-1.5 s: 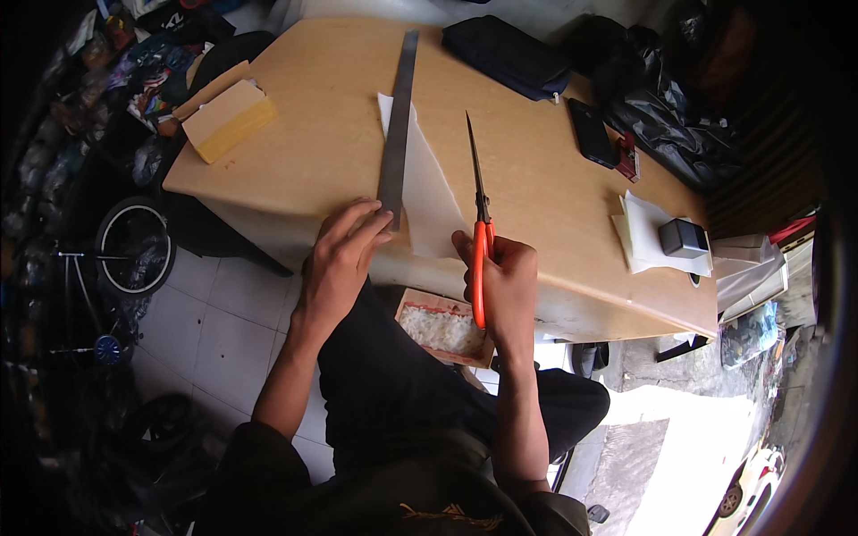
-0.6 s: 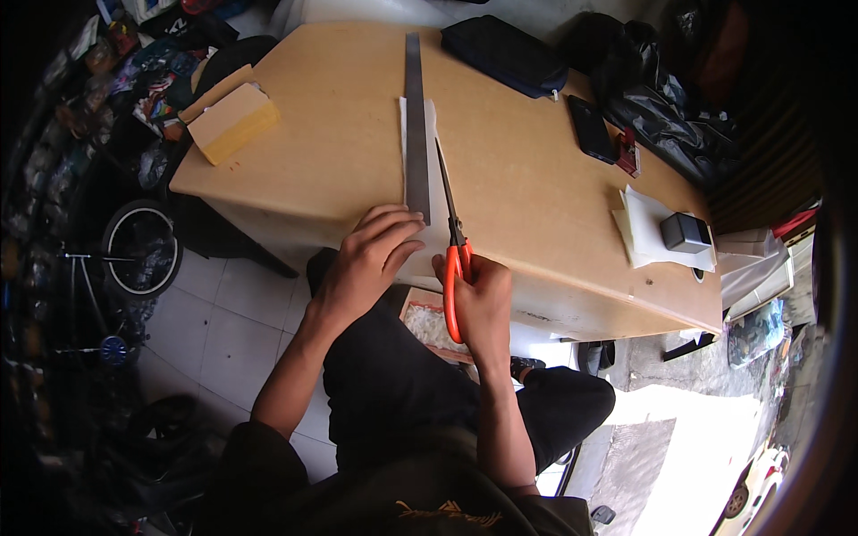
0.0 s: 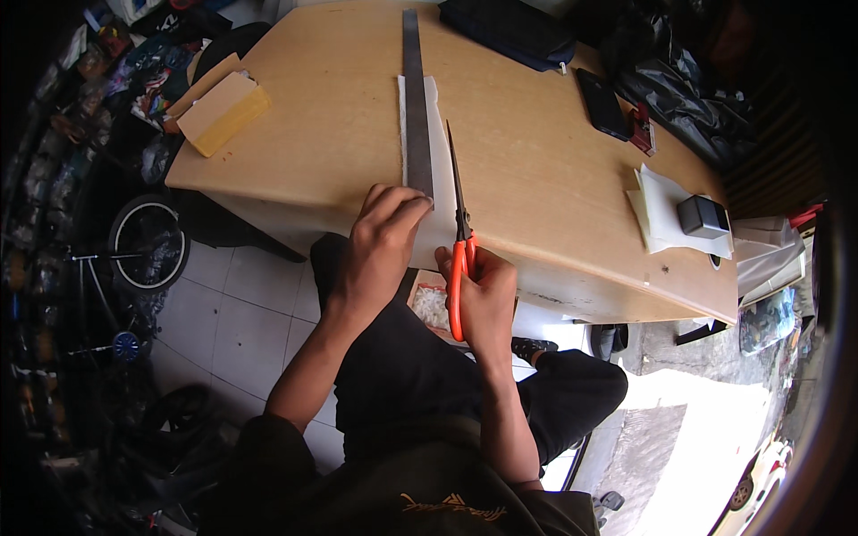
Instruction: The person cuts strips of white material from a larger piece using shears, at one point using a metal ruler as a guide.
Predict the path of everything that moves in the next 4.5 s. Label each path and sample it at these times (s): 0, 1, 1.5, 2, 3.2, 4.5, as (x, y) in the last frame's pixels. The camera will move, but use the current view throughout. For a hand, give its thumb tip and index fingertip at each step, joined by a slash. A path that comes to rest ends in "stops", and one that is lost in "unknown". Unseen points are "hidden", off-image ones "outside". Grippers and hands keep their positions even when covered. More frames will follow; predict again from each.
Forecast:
orange-handled shears: (463, 234) (462, 235) (461, 236) (479, 256) (454, 343) (455, 349)
long metal ruler: (416, 107) (406, 118) (404, 118) (413, 130) (413, 130) (415, 174)
large piece of white material: (438, 174) (431, 174) (430, 176) (435, 185) (439, 203) (442, 224)
left hand: (421, 211)/(427, 199) (417, 74)/(404, 76) (417, 73)/(399, 75) (420, 222)/(406, 258) (432, 258)/(431, 261) (430, 263)/(426, 277)
right hand: (449, 255)/(460, 281) (449, 256)/(460, 283) (447, 254)/(459, 283) (455, 274)/(465, 298) (427, 358)/(446, 379) (430, 364)/(448, 389)

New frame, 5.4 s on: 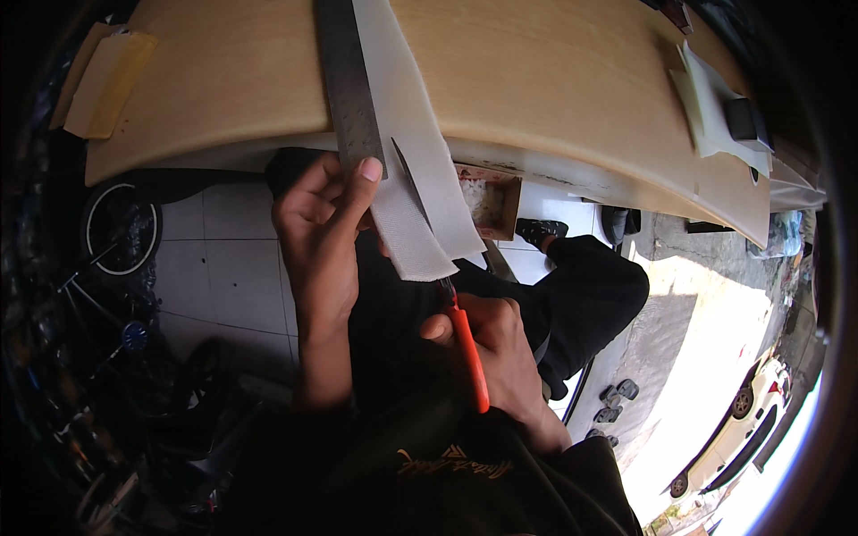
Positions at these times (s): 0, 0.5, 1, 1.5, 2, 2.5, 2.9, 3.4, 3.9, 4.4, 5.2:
long metal ruler: (346, 70) (350, 78) (350, 84) (354, 107) (361, 116) (353, 123) (360, 127) (371, 141) (376, 145) (374, 154) (374, 154)
large piece of white material: (399, 134) (401, 154) (403, 162) (401, 169) (404, 173) (393, 172) (399, 173) (402, 167) (406, 171) (402, 185) (403, 186)
left hand: (370, 157)/(378, 174) (377, 169)/(384, 166) (373, 159)/(386, 165) (382, 173)/(389, 169) (388, 185)/(394, 175) (381, 176)/(391, 169) (372, 174)/(388, 169) (391, 193)/(400, 186) (392, 181)/(394, 178) (392, 206)/(398, 187) (375, 162)/(378, 165)
right hand: (417, 335)/(454, 336) (429, 341)/(455, 337) (423, 340)/(459, 339) (420, 344)/(445, 335) (417, 341)/(437, 304) (413, 348)/(466, 331) (412, 323)/(436, 330) (409, 327)/(451, 330) (410, 340)/(456, 334) stops

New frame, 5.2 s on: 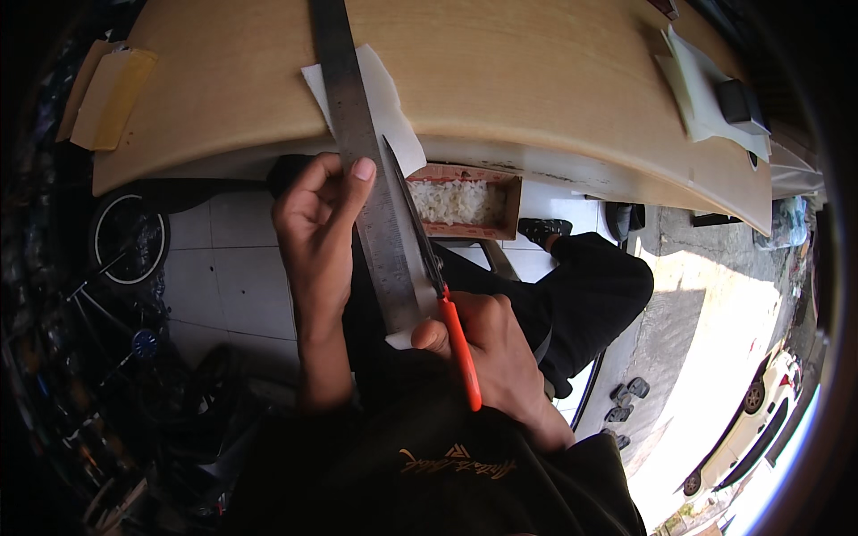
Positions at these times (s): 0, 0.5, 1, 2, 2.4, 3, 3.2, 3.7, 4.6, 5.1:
orange-handled shears: (442, 289) (444, 295) (443, 303) (450, 302) (451, 288) (442, 281) (442, 273) (435, 263) (436, 250) (505, 252)
long metal ruler: (361, 155) (352, 158) (341, 164) (362, 169) (381, 180) (378, 179) (377, 180) (368, 180) (358, 183) (360, 170)
large piece of white material: (390, 185) (383, 194) (377, 213) (399, 214) (417, 230) (414, 232) (417, 236) (410, 238) (398, 235) (406, 236)
left hand: (361, 163)/(366, 166) (359, 162)/(346, 145) (350, 173)/(344, 157) (372, 184)/(367, 167) (394, 203)/(389, 186) (400, 211)/(408, 162) (390, 219)/(405, 169) (388, 225)/(395, 175) (376, 238)/(407, 170) (374, 177)/(388, 158)
right hand: (403, 334)/(449, 335) (405, 334)/(445, 336) (409, 355)/(456, 342) (431, 362)/(448, 328) (409, 332)/(454, 326) (397, 325)/(437, 319) (399, 310)/(441, 312) (400, 294)/(445, 315) (404, 272)/(441, 309) (468, 274)/(474, 292)

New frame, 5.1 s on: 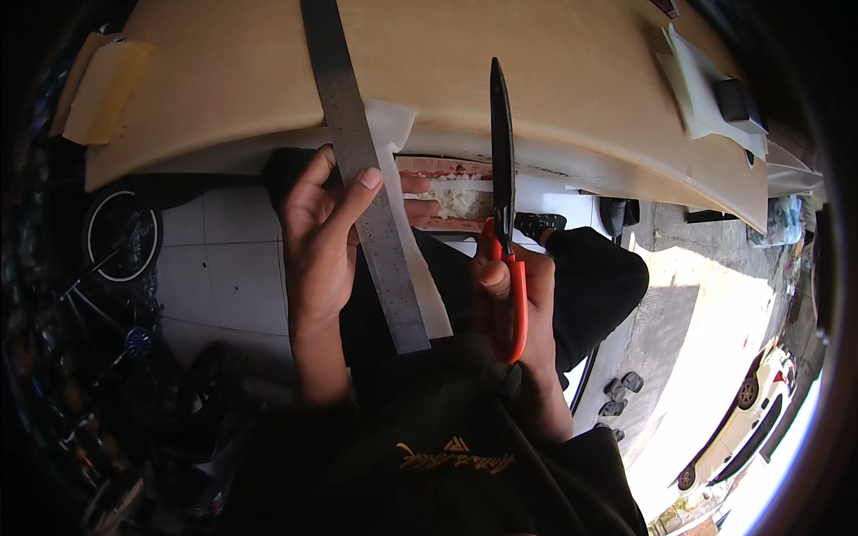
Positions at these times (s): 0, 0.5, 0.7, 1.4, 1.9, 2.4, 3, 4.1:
orange-handled shears: (505, 244) (595, 259) (593, 259) (576, 268) (549, 293) (539, 253) (541, 246) (535, 245)
long metal ruler: (358, 161) (316, 165) (299, 130) (259, 37) (262, 31) (276, 100) stops
large piece of white material: (404, 228) (357, 242) (349, 213) (300, 131) (283, 108) (262, 174) stops
narrow white strip: (463, 185) (463, 185) (463, 185) (463, 185) (463, 185) (463, 185) (451, 183) (521, 267)
left hand: (373, 166)/(386, 149) (328, 116)/(331, 111) (312, 81)/(316, 73) (269, 15)/(265, 2) (288, 9)/(258, 1) outside (471, 208)/(477, 201) (471, 307)/(481, 308)
right hand: (469, 266)/(474, 285) (586, 266)/(565, 292) (585, 264)/(565, 292) (563, 277)/(554, 297) (538, 309)/(537, 321) (532, 259)/(547, 291) (539, 245)/(537, 278) (549, 245)/(515, 260)

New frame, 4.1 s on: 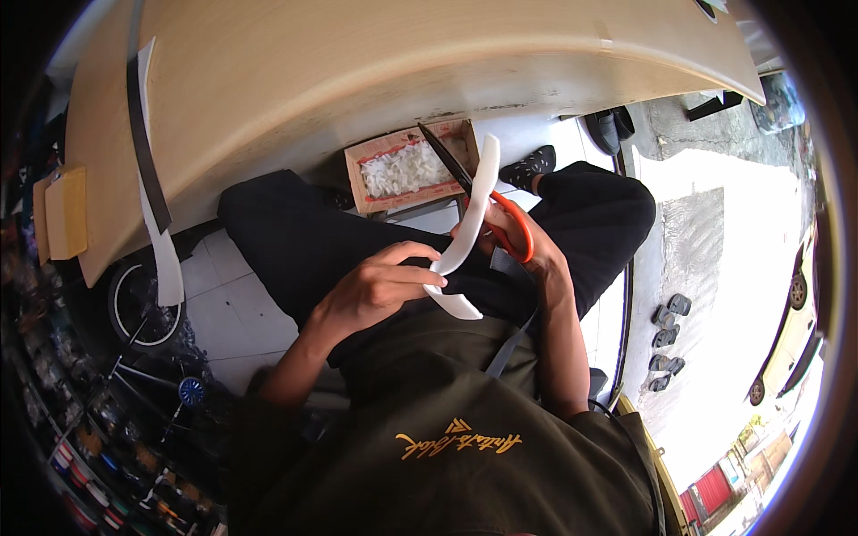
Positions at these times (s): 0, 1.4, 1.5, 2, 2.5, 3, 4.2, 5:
orange-handled shears: (480, 196) (433, 204) (421, 212) (404, 210) (393, 210) (405, 204) (470, 200) (461, 184)
narrow white strip: (471, 225) (410, 279) (403, 285) (358, 294) (355, 284) (373, 273) (363, 230) (372, 221)
left hand: (422, 283)/(431, 283) (394, 305)/(388, 295) (391, 315)/(384, 305) (328, 314)/(323, 310) (334, 237)/(333, 233) (409, 168)/(417, 178) (404, 163)/(409, 177) (402, 155)/(408, 164)
right hand: (489, 192)/(468, 218) (402, 244)/(410, 247) (394, 253)/(401, 254) (384, 261)/(394, 248) (384, 257)/(391, 243) (395, 247)/(405, 235) (463, 221)/(498, 226) (457, 198)/(478, 195)

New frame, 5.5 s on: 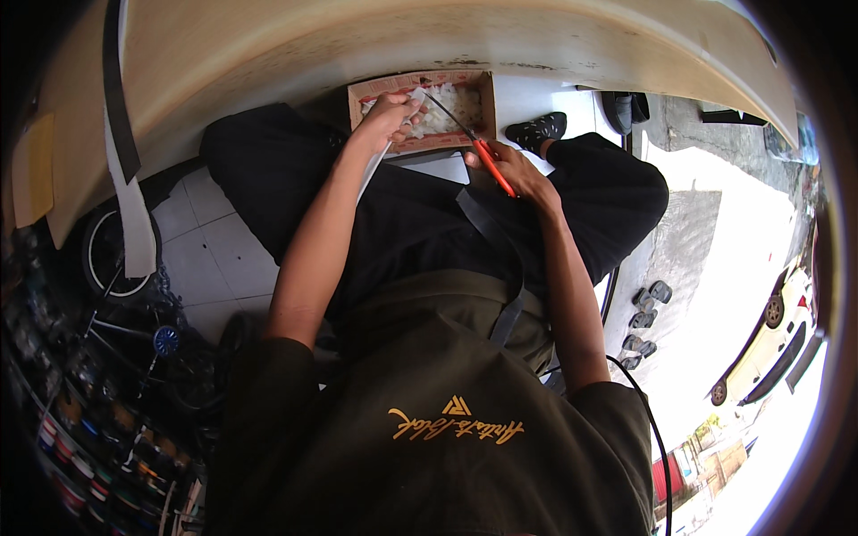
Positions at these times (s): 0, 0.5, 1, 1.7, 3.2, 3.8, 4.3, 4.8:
orange-handled shears: (476, 139) (467, 141) (476, 138) (465, 149) (469, 154) (463, 140) (468, 154) (458, 157)
narrow white strip: (374, 163) (372, 166) (370, 170) (371, 171) (358, 183) (362, 174) (360, 183) (354, 196)
left hand: (419, 103)/(424, 113) (425, 113)/(429, 123) (417, 121)/(421, 129) (417, 120)/(419, 129) (406, 121)/(411, 132) (409, 121)/(413, 131) (414, 126)/(416, 135) (406, 138)/(417, 131)
right hand: (467, 158)/(483, 153) (460, 156)/(472, 153) (468, 152)/(479, 153) (460, 169)/(479, 167) (467, 173)/(482, 171) (458, 160)/(476, 163) (465, 171)/(477, 173) (454, 177)/(473, 178)

